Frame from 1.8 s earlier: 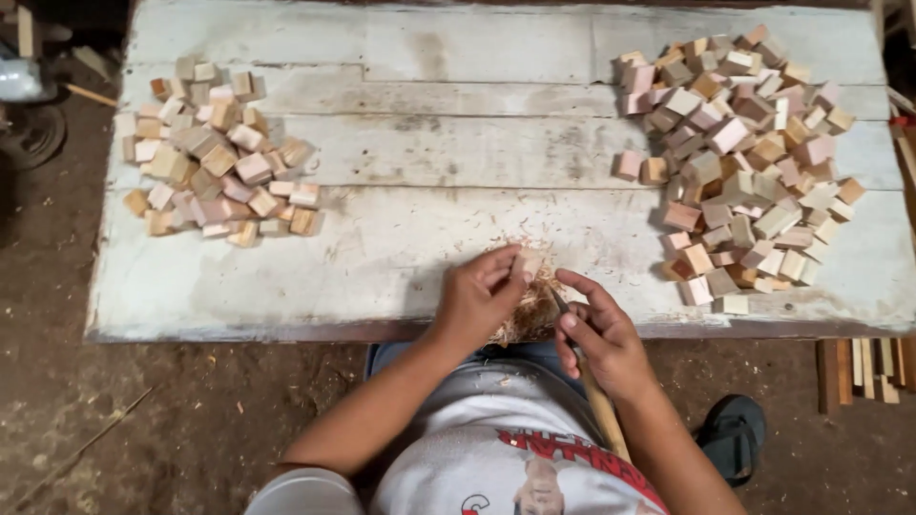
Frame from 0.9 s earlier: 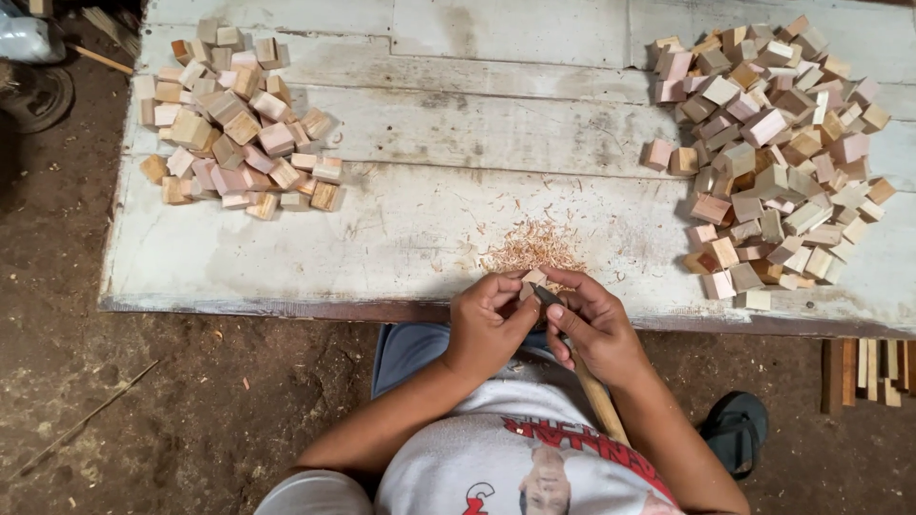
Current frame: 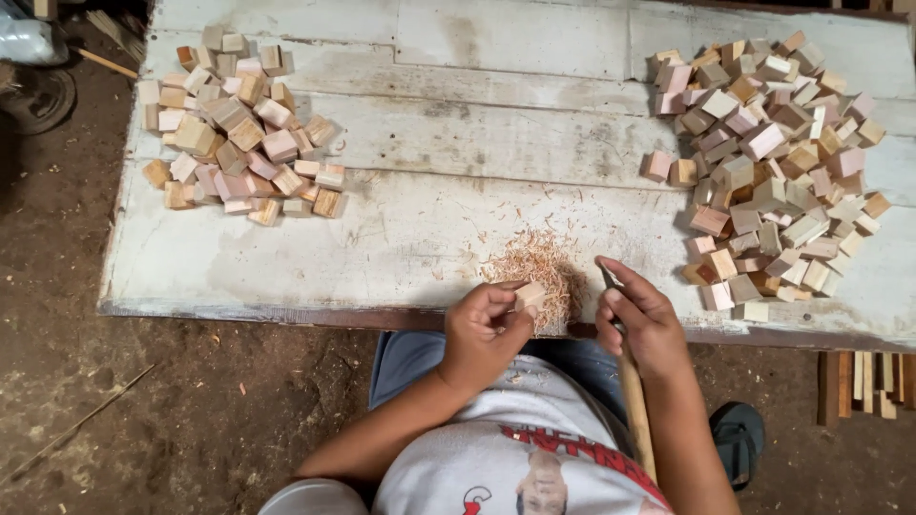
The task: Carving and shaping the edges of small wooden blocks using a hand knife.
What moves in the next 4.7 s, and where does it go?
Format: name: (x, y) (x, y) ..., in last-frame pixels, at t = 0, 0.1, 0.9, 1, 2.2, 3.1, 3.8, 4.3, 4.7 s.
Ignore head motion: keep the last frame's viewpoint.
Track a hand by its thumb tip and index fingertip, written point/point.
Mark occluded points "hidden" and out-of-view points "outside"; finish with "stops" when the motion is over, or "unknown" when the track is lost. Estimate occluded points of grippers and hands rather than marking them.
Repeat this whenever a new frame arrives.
carving knife with long wooden handle: (630, 378) (619, 387) (593, 389) (589, 391) (583, 391) (597, 388) (586, 394) stops
small pale wooden block: (531, 295) (527, 298) (528, 295) (529, 292) (526, 296) (524, 292) (522, 299) (529, 305) (521, 313)
left hand: (533, 310)/(519, 298) (524, 309)/(515, 291) (534, 309)/(520, 289) (535, 308)/(522, 286) (525, 320)/(518, 292) (516, 296)/(532, 272) (522, 314)/(522, 293) (530, 324)/(528, 296) (522, 327)/(523, 301)
right hand: (614, 295)/(604, 259) (595, 304)/(584, 262) (563, 319)/(545, 286) (552, 325)/(534, 285) (547, 328)/(531, 285) (568, 316)/(552, 275) (549, 326)/(531, 290) (555, 329)/(536, 293) (561, 313)/(548, 288)

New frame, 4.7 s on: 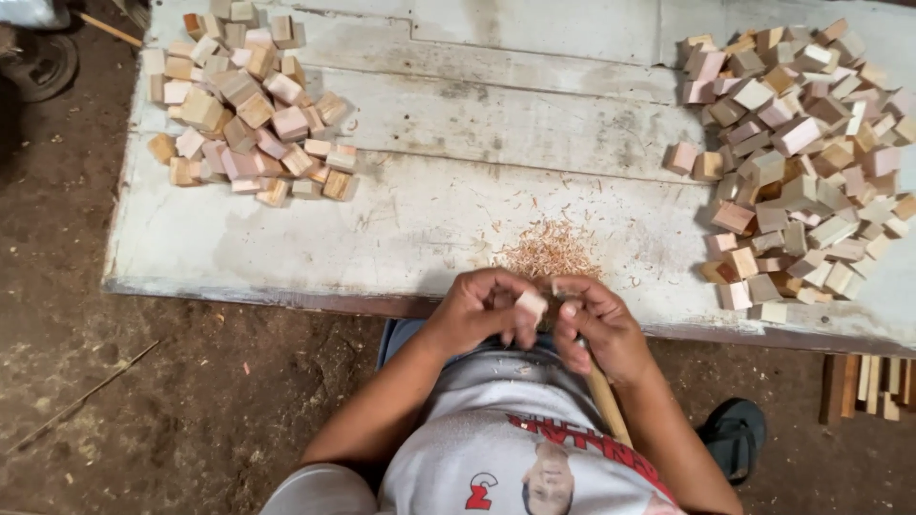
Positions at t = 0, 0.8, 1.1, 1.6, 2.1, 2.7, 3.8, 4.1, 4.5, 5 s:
small pale wooden block: (531, 305) (526, 277) (531, 281) (532, 283) (535, 283) (529, 293) (527, 296) (535, 311) (530, 292) (535, 281)
left hand: (531, 320)/(534, 293) (530, 295)/(519, 273) (527, 294)/(527, 271) (533, 297)/(525, 274) (540, 297)/(529, 279) (532, 304)/(531, 280) (537, 316)/(526, 287) (541, 335)/(532, 299) (538, 307)/(531, 276) (535, 298)/(533, 265)
right hand: (572, 305)/(559, 280) (552, 318)/(544, 268) (549, 318)/(541, 270) (551, 314)/(540, 274) (558, 313)/(543, 275) (585, 304)/(564, 271) (559, 317)/(541, 288) (585, 303)/(573, 273) (573, 303)/(561, 275) (556, 313)/(542, 265)

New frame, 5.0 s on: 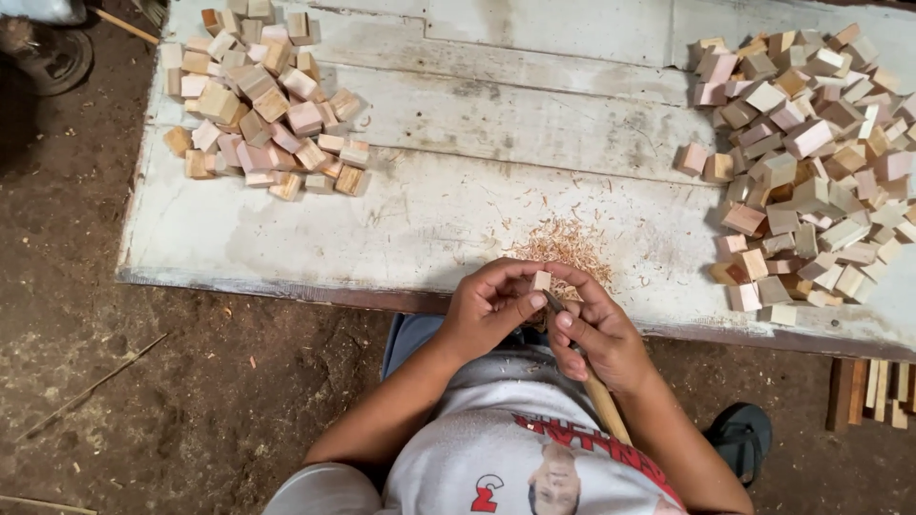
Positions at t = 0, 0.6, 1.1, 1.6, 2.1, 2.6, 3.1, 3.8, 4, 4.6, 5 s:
carving knife with long wooden handle: (594, 385) (598, 389) (600, 386) (597, 386) (603, 385) (595, 387) (600, 386) (600, 387) (591, 354) (413, 190) (412, 189)
small pale wooden block: (541, 282) (542, 280) (539, 286) (541, 293) (538, 285) (532, 285) (533, 281) (536, 292) (509, 305) (273, 105) hidden
left hand: (541, 299)/(540, 266) (541, 297)/(536, 270) (533, 299)/(534, 271) (540, 308)/(540, 276) (526, 279)/(545, 264) (534, 300)/(529, 279) (532, 294)/(534, 268) (534, 306)/(536, 278) (508, 320)/(509, 286) (283, 116)/(267, 105) (273, 60)/(253, 47)
right hand: (562, 314)/(549, 266) (559, 318)/(546, 271) (566, 311)/(550, 277) (564, 314)/(548, 281) (578, 306)/(559, 270) (560, 313)/(544, 275) (568, 311)/(551, 273) (566, 306)/(551, 268) (560, 260)/(551, 231) (298, 72)/(302, 58) (309, 66)/(312, 51)

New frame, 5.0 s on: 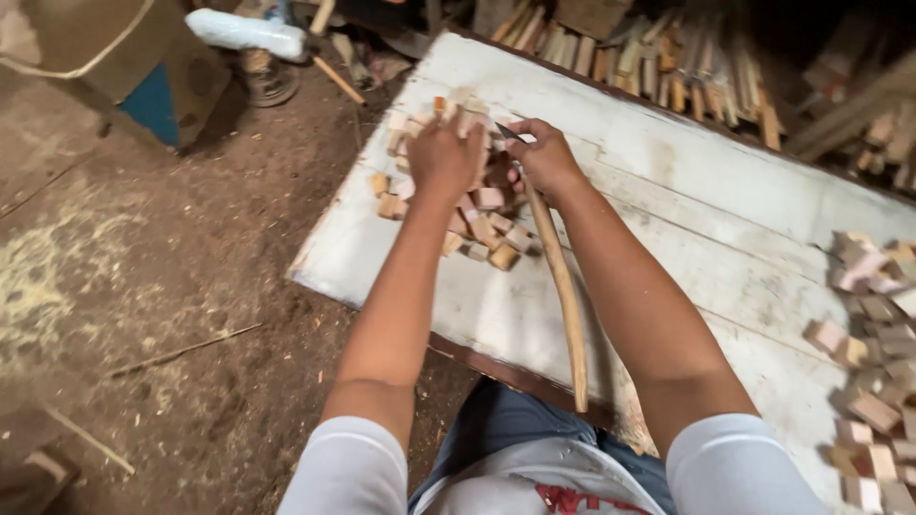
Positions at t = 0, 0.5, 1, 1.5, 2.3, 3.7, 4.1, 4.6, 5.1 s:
carving knife with long wooden handle: (558, 260) (775, 463) outside outside outside outside outside outside outside
small pink wooden block: (826, 336) (826, 336) (827, 306) (740, 399) (748, 412) (712, 406) (722, 424) (715, 408) (724, 421)
left hand: (478, 129)/(462, 114) (721, 298)/(731, 276) (809, 309)/(814, 299) (716, 414)/(708, 394) (723, 426)/(714, 410) (703, 414)/(690, 392) (716, 422)/(701, 404) (705, 420)/(695, 389) (713, 432)/(699, 402)
right hand: (510, 141)/(511, 129) (783, 345)/(770, 317) (871, 470)/(838, 432) (752, 436)/(744, 400) (728, 441)/(730, 398) (730, 447)/(721, 407) (746, 438)/(742, 400) (730, 451)/(725, 406) (751, 440)/(743, 408)

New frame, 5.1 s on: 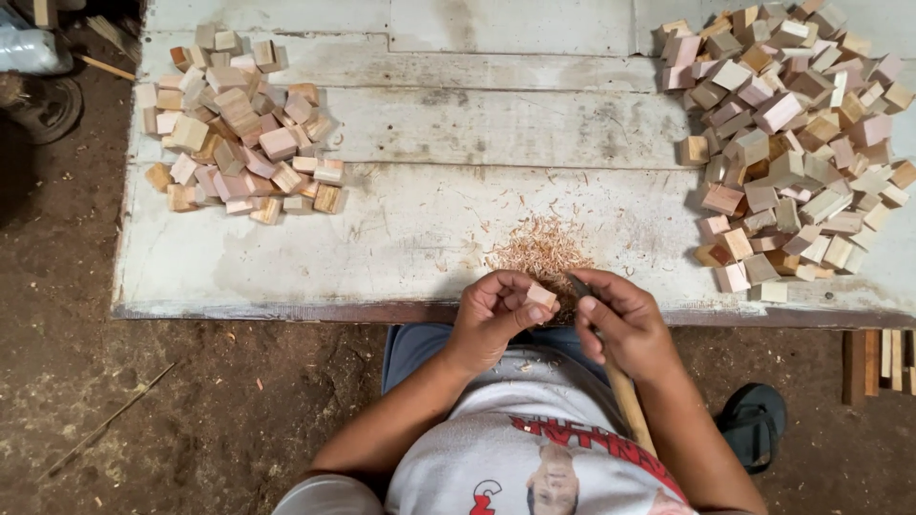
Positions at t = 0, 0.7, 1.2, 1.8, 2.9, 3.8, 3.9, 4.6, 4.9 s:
carving knife with long wooden handle: (618, 381) (602, 381) (590, 385) (595, 384) stops
small pink wooden block: (541, 298) (537, 281) (535, 281) (538, 286) (532, 284) (531, 288) (531, 287) (527, 283) (538, 275)
left hand: (545, 309)/(532, 285) (537, 291)/(529, 264) (535, 302)/(529, 271) (539, 306)/(531, 276) (535, 300)/(530, 275) (536, 303)/(533, 280) (536, 300)/(532, 278) (547, 307)/(538, 263) (539, 295)/(532, 266)
right hand: (588, 302)/(573, 275) (571, 305)/(559, 272) (552, 317)/(539, 270) (559, 311)/(543, 275) (556, 317)/(543, 275) (562, 309)/(547, 283) (563, 307)/(546, 281) (566, 299)/(552, 270) (560, 310)/(545, 265)

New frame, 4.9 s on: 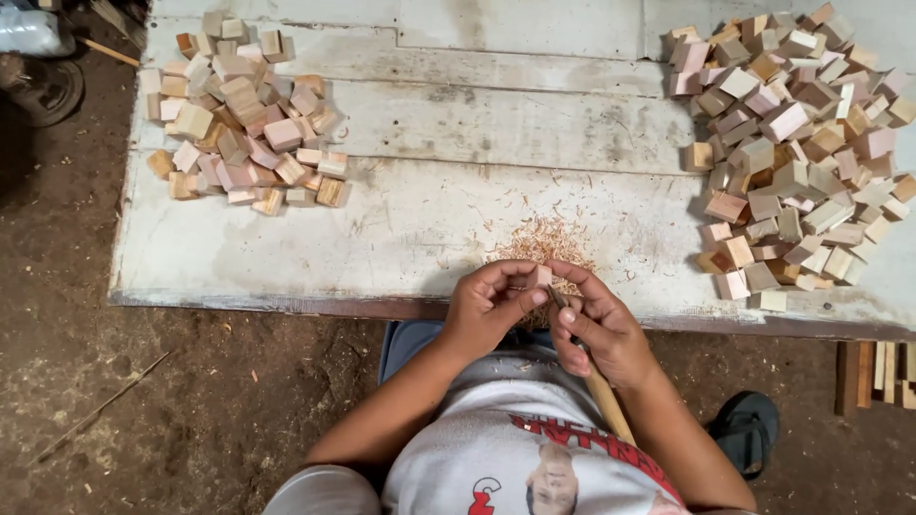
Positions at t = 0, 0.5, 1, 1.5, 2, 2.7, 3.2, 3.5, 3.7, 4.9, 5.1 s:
small pink wooden block: (542, 276) (544, 290) (546, 279) (541, 283) (541, 289) (553, 298) (532, 284) (535, 280) (534, 284) (540, 301) (540, 288)
left hand: (543, 296)/(537, 267) (537, 294)/(538, 265) (550, 300)/(538, 273) (544, 308)/(538, 270) (543, 313)/(538, 274) (551, 322)/(549, 281) (526, 287)/(531, 263) (541, 299)/(536, 264) (541, 301)/(534, 269) (551, 316)/(542, 287) (542, 306)/(531, 275)
right hand: (564, 311)/(550, 266) (588, 296)/(571, 263) (560, 302)/(551, 262) (559, 315)/(549, 269) (564, 309)/(550, 276) (581, 290)/(569, 265) (565, 313)/(553, 276) (561, 314)/(551, 278) (558, 315)/(547, 278) (585, 297)/(572, 273) (565, 317)/(553, 280)

